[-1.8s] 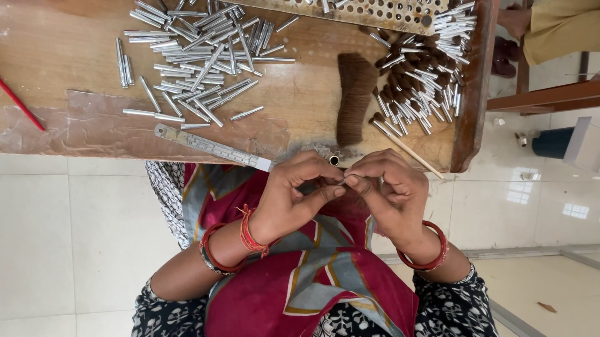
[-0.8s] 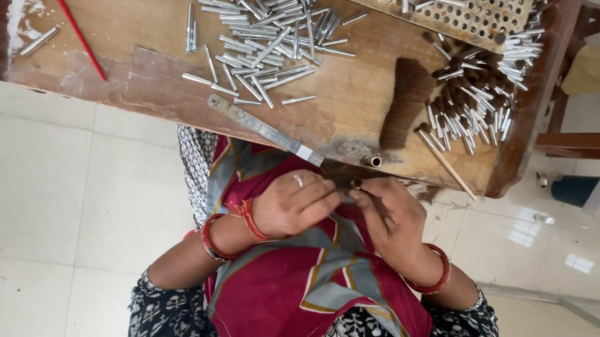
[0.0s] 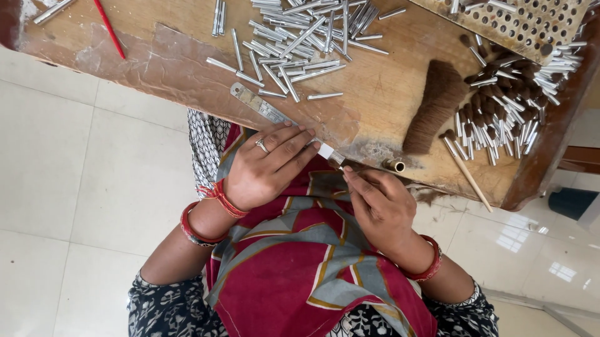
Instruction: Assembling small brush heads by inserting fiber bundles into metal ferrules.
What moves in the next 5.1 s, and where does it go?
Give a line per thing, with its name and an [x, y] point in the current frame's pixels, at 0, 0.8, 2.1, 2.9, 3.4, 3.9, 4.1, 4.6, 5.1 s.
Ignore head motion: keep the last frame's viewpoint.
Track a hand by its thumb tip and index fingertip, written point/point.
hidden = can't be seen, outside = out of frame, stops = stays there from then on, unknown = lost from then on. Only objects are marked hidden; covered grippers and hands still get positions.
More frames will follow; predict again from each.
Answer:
silver ferrule with brown bristles: [344, 168] [486, 147] hidden hidden hidden hidden hidden hidden hidden
small tuft of brown fibers: hidden hidden hidden [414, 166] [406, 175] [405, 196] [402, 203] [419, 195] [405, 174]
left hand: [299, 163]/[316, 142] [407, 139]/[427, 99] [408, 147]/[457, 90] [426, 146]/[477, 83] [390, 160]/[399, 134] [395, 198]/[398, 193] [395, 202]/[393, 200] [386, 190]/[387, 184] [391, 175]/[409, 161]
right hand: [350, 181]/[348, 169] [478, 162]/[490, 146] [415, 175]/[416, 163] [414, 180]/[415, 165] [404, 182]/[408, 175] [406, 203]/[411, 194] [397, 210]/[416, 191] [423, 201]/[426, 192] [410, 179]/[414, 168]

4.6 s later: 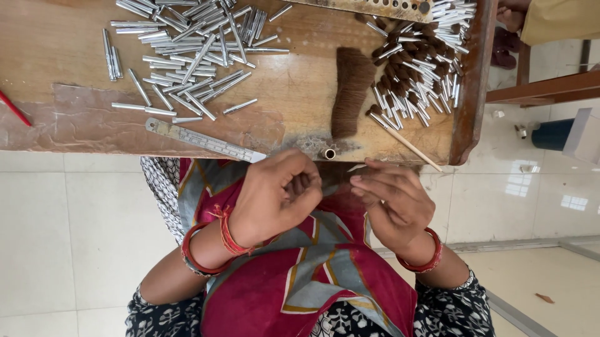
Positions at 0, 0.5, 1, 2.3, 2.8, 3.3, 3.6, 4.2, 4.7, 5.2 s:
small brass cup: [330, 154] [340, 163] [334, 165] [333, 159] [333, 160] [332, 157] stops
small tuft of brown fibers: [354, 183] [343, 165] [335, 164] [333, 158] [333, 159] [332, 157] [333, 156] [347, 163] [336, 188] [329, 190]
left hand: [321, 187]/[319, 180] [327, 170]/[337, 153] [324, 173]/[333, 146] [322, 174]/[318, 147] [329, 173]/[322, 152] [326, 168]/[322, 154] [324, 168]/[322, 152] [329, 183]/[321, 158] [328, 190]/[335, 193] [324, 188]/[322, 189]
right hand: [361, 187]/[357, 178] [350, 168]/[349, 157] [341, 181]/[349, 154] [337, 165]/[335, 148] [338, 166]/[333, 148] [337, 168]/[333, 149] [335, 168]/[336, 143] [353, 166]/[351, 159] [347, 191]/[345, 184] [345, 197]/[339, 180]

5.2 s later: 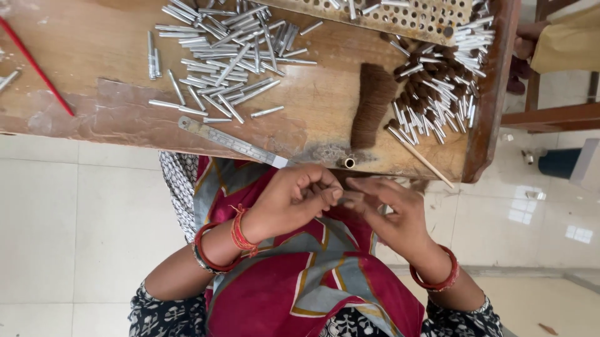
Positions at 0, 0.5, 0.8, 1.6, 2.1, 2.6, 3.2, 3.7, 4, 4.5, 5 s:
silver metal ferrule: hidden hidden hidden hidden [330, 177] [353, 196] [347, 184] [348, 190] [347, 187] [351, 190] [350, 184]
small tuft of brown fibers: [342, 196] [337, 198] [346, 193] [346, 189] [348, 190] [357, 194] [355, 188] [355, 193] [360, 194] [361, 195] [363, 187]
left hand: [338, 193]/[336, 195] [335, 201]/[335, 204] [271, 139]/[272, 134] [216, 89]/[217, 89] [327, 175]/[334, 156] [342, 186]/[341, 181] [337, 179]/[335, 174] [338, 183]/[335, 178] [337, 185]/[333, 176] [339, 187]/[336, 180] [337, 186]/[332, 178]
right hand: [357, 204]/[352, 187] [355, 204]/[347, 193] [360, 198]/[355, 186] [361, 193]/[357, 183] [364, 197]/[363, 189] [364, 200]/[367, 193] [359, 193]/[360, 181] [355, 200]/[356, 178] [359, 208]/[370, 175] [365, 201]/[364, 185] [355, 204]/[366, 180]

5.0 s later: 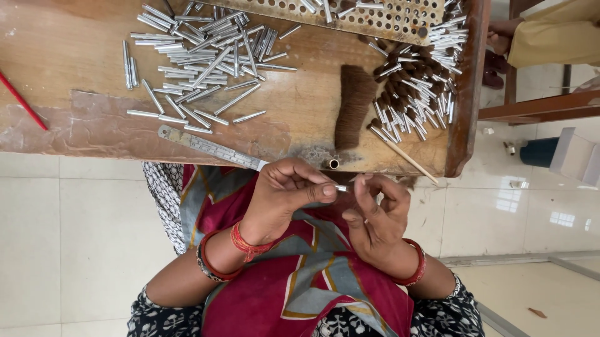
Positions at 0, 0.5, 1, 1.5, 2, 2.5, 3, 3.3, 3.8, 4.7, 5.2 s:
silver metal ferrule: [337, 187] [338, 180] [321, 150] [337, 165] [328, 156] [342, 184] [344, 185] [343, 183] [307, 188] [291, 180] [421, 131]
thin wooden stick: [406, 156] [406, 156] [375, 174] [361, 183] [390, 145] [405, 158] stops
small tuft of brown fibers: [351, 189] [354, 190] [336, 170] [318, 150] [327, 147] hidden hidden hidden hidden [283, 176] hidden
left hand: [325, 190]/[320, 182] [332, 186]/[334, 173] [317, 154]/[319, 145] [325, 163]/[324, 154] [322, 166]/[323, 151] [339, 192]/[339, 181] [341, 197]/[341, 184] [339, 197]/[336, 181] [275, 201]/[279, 186] [260, 181]/[257, 163] [343, 139]/[355, 93]
right hand: [343, 206]/[353, 182] [358, 187]/[367, 173] [386, 183]/[390, 177] [369, 193]/[369, 181] [400, 164]/[400, 154] [349, 188]/[350, 176] [353, 185]/[353, 178] [347, 189]/[350, 181] [317, 194]/[313, 183] [306, 193]/[297, 181] [415, 144]/[419, 130]

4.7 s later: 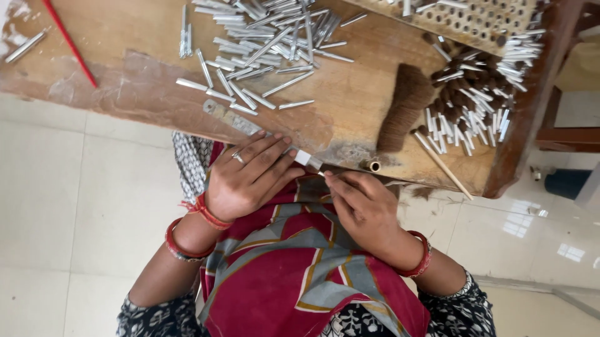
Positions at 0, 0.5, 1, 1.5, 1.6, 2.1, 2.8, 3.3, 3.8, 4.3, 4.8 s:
silver metal ferrule: [322, 173] [462, 140] hidden hidden hidden hidden hidden hidden hidden hidden hidden
small tuft of brown fibers: hidden hidden hidden hidden hidden [392, 165] [384, 168] [379, 187] [373, 204] [393, 192] [379, 175]
left hand: [293, 170]/[294, 152] [382, 138]/[403, 92] [383, 140]/[414, 98] [385, 153]/[424, 84] [384, 152]/[423, 84] [382, 153]/[420, 87] [389, 149]/[404, 87] [360, 195]/[364, 178] [366, 204]/[366, 203] [356, 186]/[356, 181] [368, 178]/[379, 165]
right hand: [334, 188]/[329, 175] [453, 152]/[461, 138] [411, 177]/[394, 154] [390, 174]/[390, 164] [390, 173]/[391, 166] [394, 177]/[391, 166] [388, 180]/[388, 163] [384, 193]/[386, 185] [371, 213]/[382, 194] [396, 198]/[397, 190] [385, 179]/[388, 169]

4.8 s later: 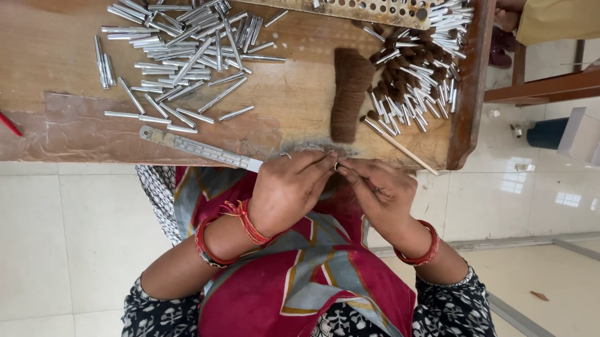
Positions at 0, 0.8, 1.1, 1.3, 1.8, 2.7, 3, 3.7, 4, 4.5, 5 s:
small brass cup: [337, 166] [332, 172] [331, 158] stops
small tuft of brown fibers: [340, 167] [332, 171] [331, 157] [332, 155] [330, 157] [329, 157] [327, 156] [339, 190] [338, 191] [332, 190] [321, 194]
left hand: [327, 173]/[334, 157] [322, 184]/[325, 127] [316, 177]/[320, 127] [311, 174]/[311, 137] [325, 174]/[318, 149] [319, 170]/[317, 154] [321, 171]/[318, 158] [329, 191]/[339, 192] [330, 193]/[336, 196] [326, 187]/[326, 187] [316, 197]/[317, 197]
right hand: [347, 170]/[347, 160] [335, 187]/[344, 160] [332, 169]/[336, 151] [331, 165]/[336, 149] [336, 167]/[333, 149] [331, 173]/[332, 142] [329, 166]/[330, 148] [349, 191]/[348, 184] [350, 194]/[348, 187] [347, 195]/[343, 181] [334, 197]/[327, 189]

